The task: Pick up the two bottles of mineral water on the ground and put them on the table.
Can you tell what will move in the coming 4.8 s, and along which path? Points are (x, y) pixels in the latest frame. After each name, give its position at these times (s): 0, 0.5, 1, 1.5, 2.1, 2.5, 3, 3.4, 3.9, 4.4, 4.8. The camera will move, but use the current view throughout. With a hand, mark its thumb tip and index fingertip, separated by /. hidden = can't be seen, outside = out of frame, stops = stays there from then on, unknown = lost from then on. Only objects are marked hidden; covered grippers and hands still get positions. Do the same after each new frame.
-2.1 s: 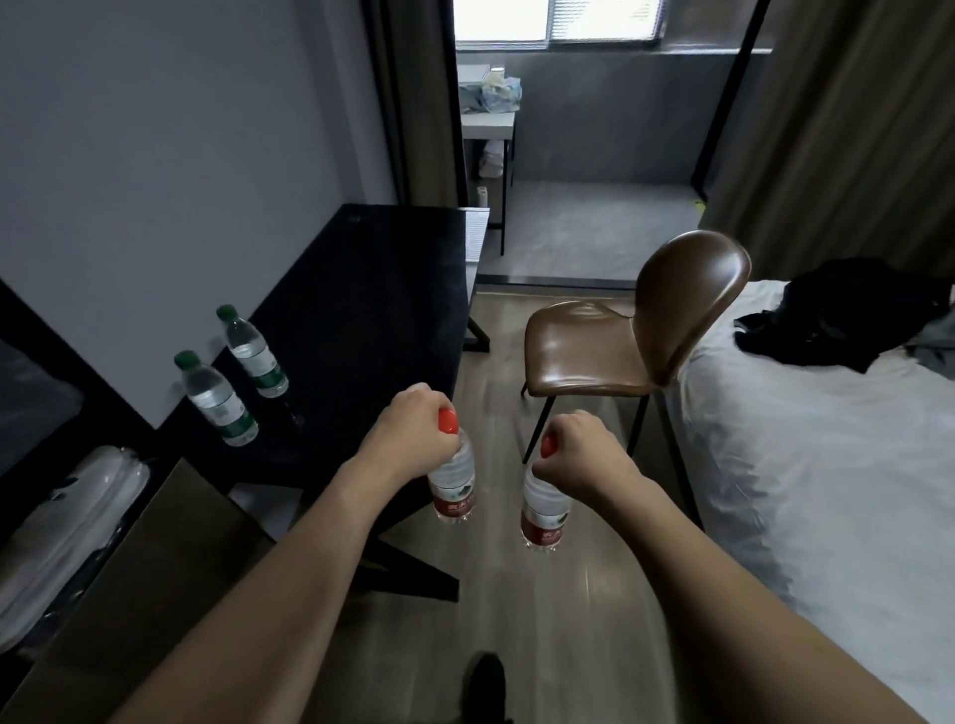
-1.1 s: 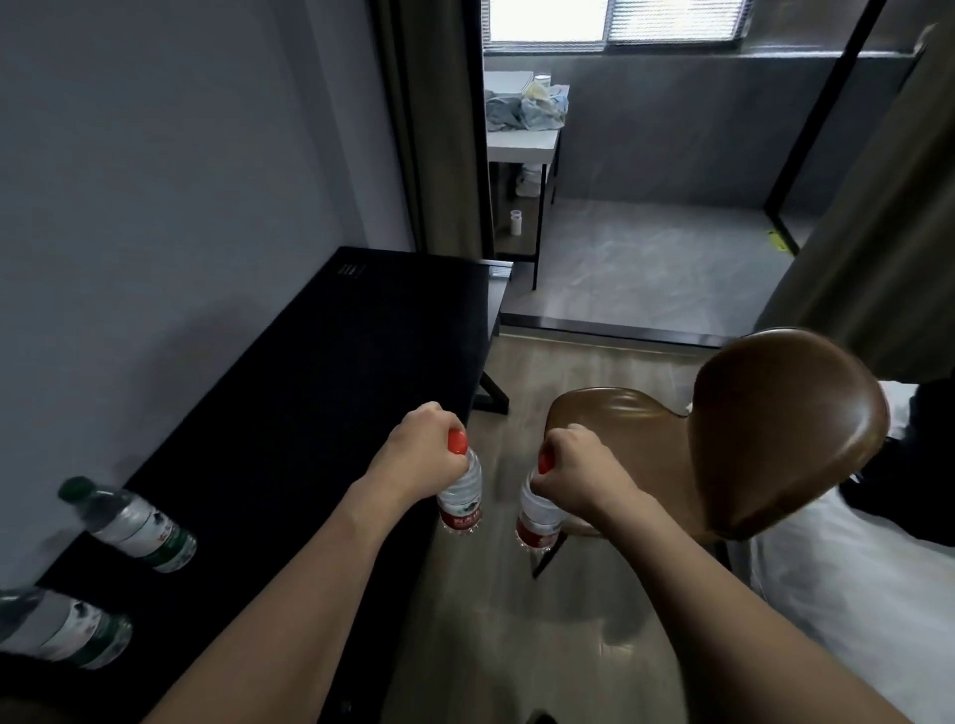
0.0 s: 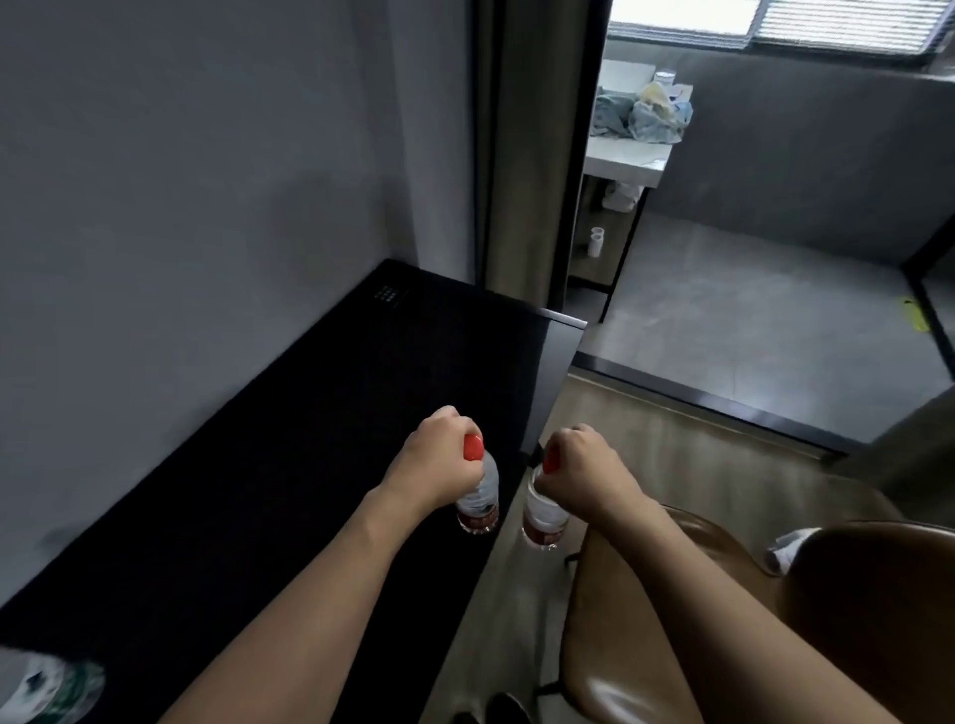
red-capped water bottle: (477, 490) (345, 494) (160, 638) (87, 606) (109, 586) (105, 585) (89, 601) (89, 601) (89, 601) hidden hidden
red-capped water bottle: (546, 506) (419, 482) (253, 568) (166, 551) (164, 544) (153, 542) (159, 557) (159, 557) (159, 557) hidden hidden
left hand: (479, 458)/(483, 443) (328, 466)/(323, 451) (108, 611)/(99, 595) (15, 580)/(10, 567) (34, 567)/(30, 561) (16, 568)/outside outside outside unknown
right hand: (544, 470)/(547, 463) (405, 448)/(402, 445) (189, 549)/(183, 539) (91, 544)/(79, 531) (84, 527)/(73, 513) (73, 525)/(50, 493) outside outside unknown

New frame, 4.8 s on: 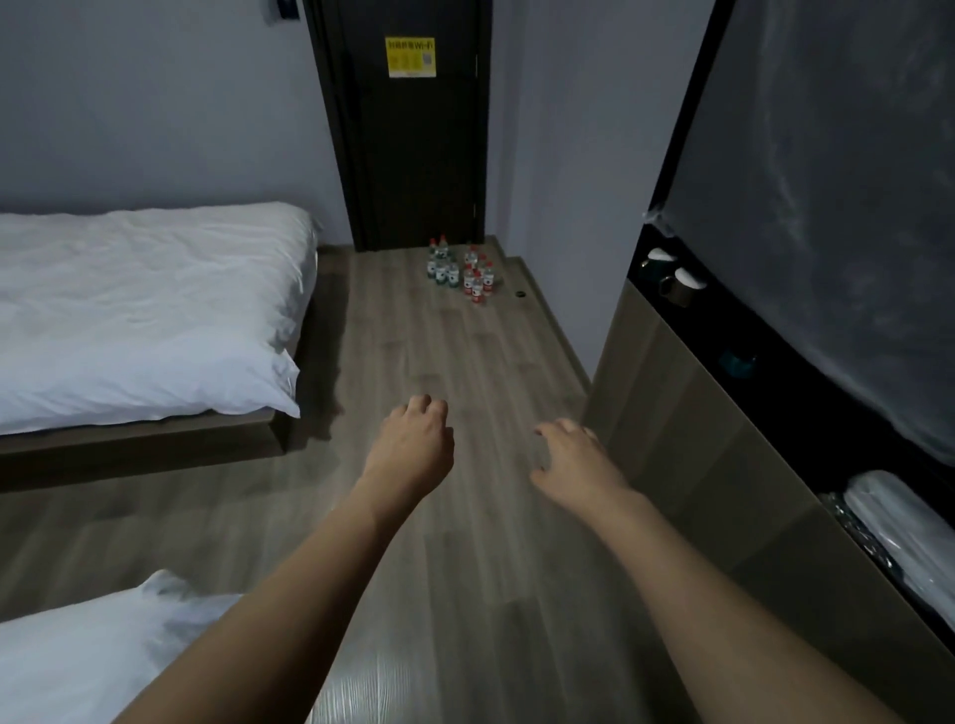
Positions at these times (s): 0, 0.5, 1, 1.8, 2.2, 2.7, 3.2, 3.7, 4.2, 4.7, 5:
left hand: (450, 425)/(441, 410) (436, 350)/(427, 335) (379, 271)/(373, 265) (389, 203)/(384, 198) (383, 181)/(379, 178) (381, 153)/(378, 153) (406, 139)/(403, 137) (406, 131)/(403, 130) (394, 120)/(393, 121) (401, 113)/(401, 115) (410, 120)/(412, 122)
right hand: (534, 466)/(537, 428) (490, 379)/(493, 358) (426, 283)/(432, 271) (427, 209)/(431, 202) (415, 190)/(418, 184) (409, 164)/(413, 161) (432, 148)/(435, 146) (427, 137)/(431, 135) (413, 125)/(418, 126) (415, 118)/(419, 118) (425, 123)/(431, 124)

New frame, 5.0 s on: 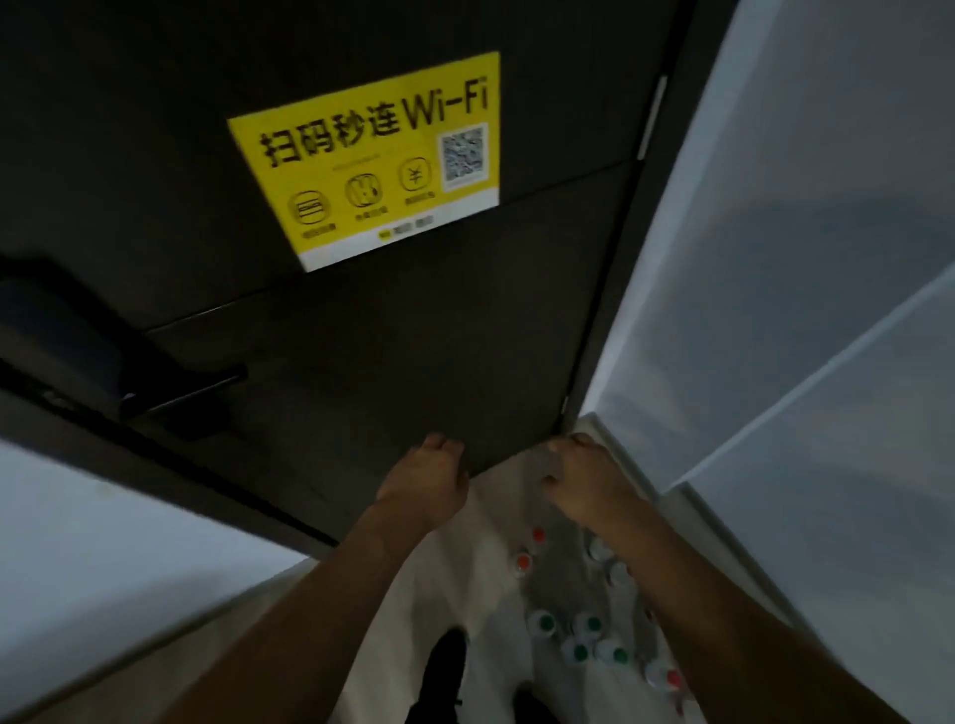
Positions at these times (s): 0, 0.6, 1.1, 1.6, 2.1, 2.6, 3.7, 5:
red-capped water bottle: (537, 540) (537, 540) (537, 540) (537, 540) (538, 540) (538, 540) (646, 540) outside
red-capped water bottle: (522, 563) (522, 563) (522, 563) (520, 562) (527, 568) (550, 569) (727, 617) outside
left hand: (465, 468)/(460, 442) (559, 482)/(564, 468) (531, 499)/(538, 485) (514, 524)/(520, 509) (536, 541)/(544, 517) (543, 541)/(542, 530) (678, 530)/(675, 512) outside
right hand: (541, 479)/(549, 443) (612, 541)/(634, 522) (554, 546)/(572, 529) (516, 558)/(530, 550) (529, 568)/(536, 562) (554, 565)/(562, 558) (763, 597)/(792, 585) outside

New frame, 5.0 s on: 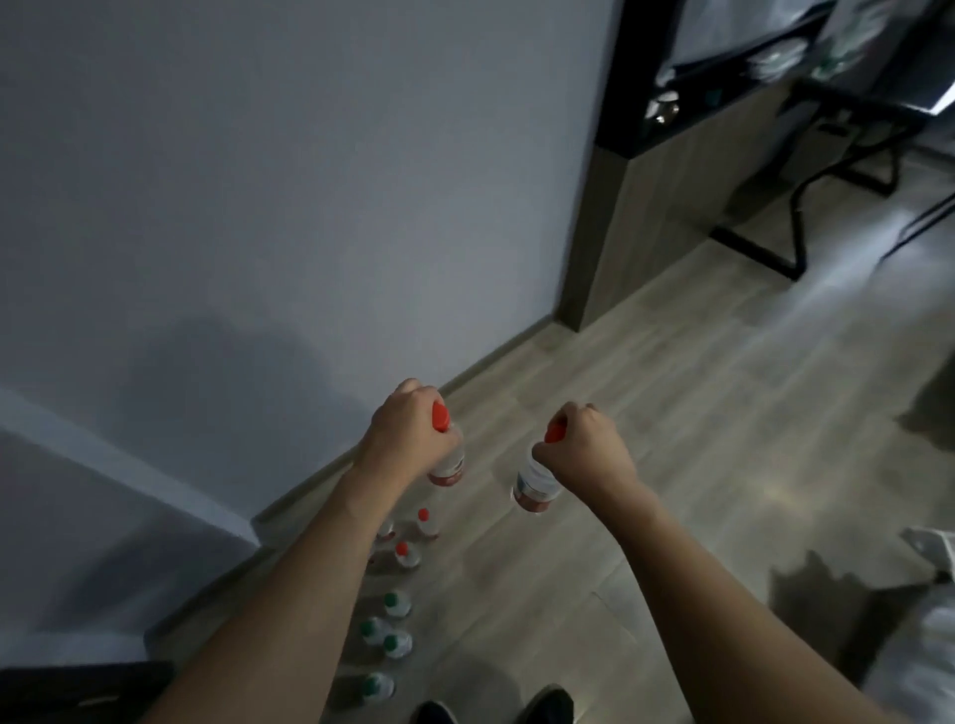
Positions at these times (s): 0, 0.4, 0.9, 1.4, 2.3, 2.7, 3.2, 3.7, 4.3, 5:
red-capped water bottle: (446, 451) (625, 426) (757, 402) (830, 322) (954, 219) outside outside outside outside outside
red-capped water bottle: (539, 476) (726, 484) (851, 475) (911, 370) outside outside outside outside outside outside
left hand: (453, 427)/(441, 420) (629, 405)/(620, 395) (775, 378)/(767, 366) (855, 300)/(846, 292) outside outside outside outside outside outside
right hand: (538, 445)/(552, 428) (720, 451)/(737, 440) (858, 436)/(875, 429) (929, 341)/(949, 336) outside outside outside outside outside outside

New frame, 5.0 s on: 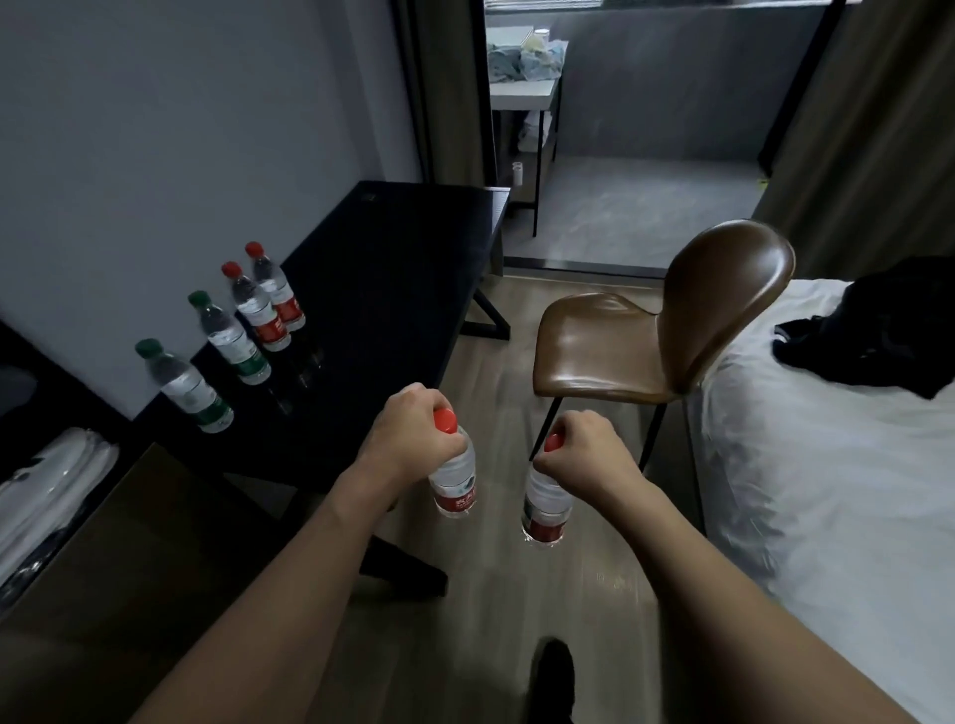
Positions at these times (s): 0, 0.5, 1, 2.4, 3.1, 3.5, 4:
red-capped water bottle: (452, 469) (491, 369) (501, 322) (366, 313) (300, 311) (302, 320) (295, 313)
red-capped water bottle: (548, 499) (586, 344) (580, 277) (395, 223) (318, 221) (307, 238) (306, 222)
left hand: (464, 435)/(453, 414) (519, 298)/(509, 285) (522, 239)/(515, 233) (365, 216)/(357, 212) (291, 226)/(283, 224) (277, 234)/(275, 229) (275, 215)/(261, 214)
right hand: (541, 457)/(551, 446) (586, 310)/(593, 303) (576, 250)/(582, 244) (387, 208)/(387, 205) (307, 214)/(301, 208) (295, 226)/(286, 223) (303, 215)/(287, 202)

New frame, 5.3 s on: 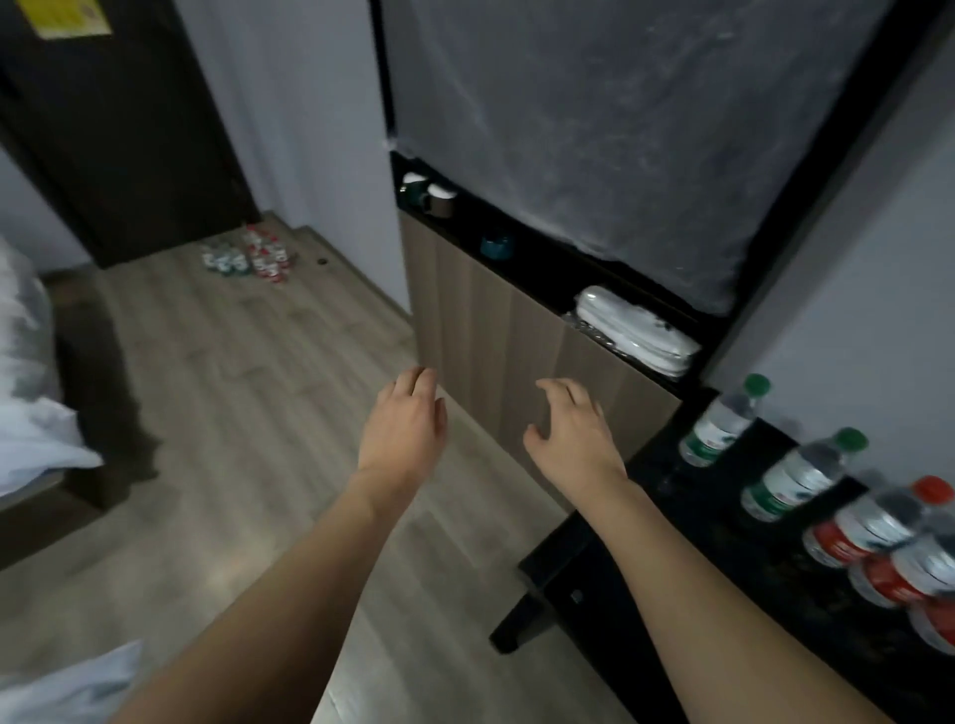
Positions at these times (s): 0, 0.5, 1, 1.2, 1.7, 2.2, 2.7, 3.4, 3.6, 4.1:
left hand: (436, 400)/(427, 372) (226, 446)/(211, 422) (207, 411)/(188, 392) (197, 390)/(180, 374) (129, 312)/(117, 304) (112, 254)/(103, 250) (101, 195)/(92, 192) (64, 160)/(56, 156) (60, 146)/(53, 142) (73, 124)/(68, 121)
right hand: (531, 425)/(540, 378) (332, 428)/(335, 385) (315, 383)/(312, 348) (299, 362)/(296, 331) (204, 298)/(207, 274) (178, 247)/(182, 232) (169, 194)/(171, 182) (124, 158)/(128, 147) (117, 149)/(121, 137) (123, 125)/(127, 118)

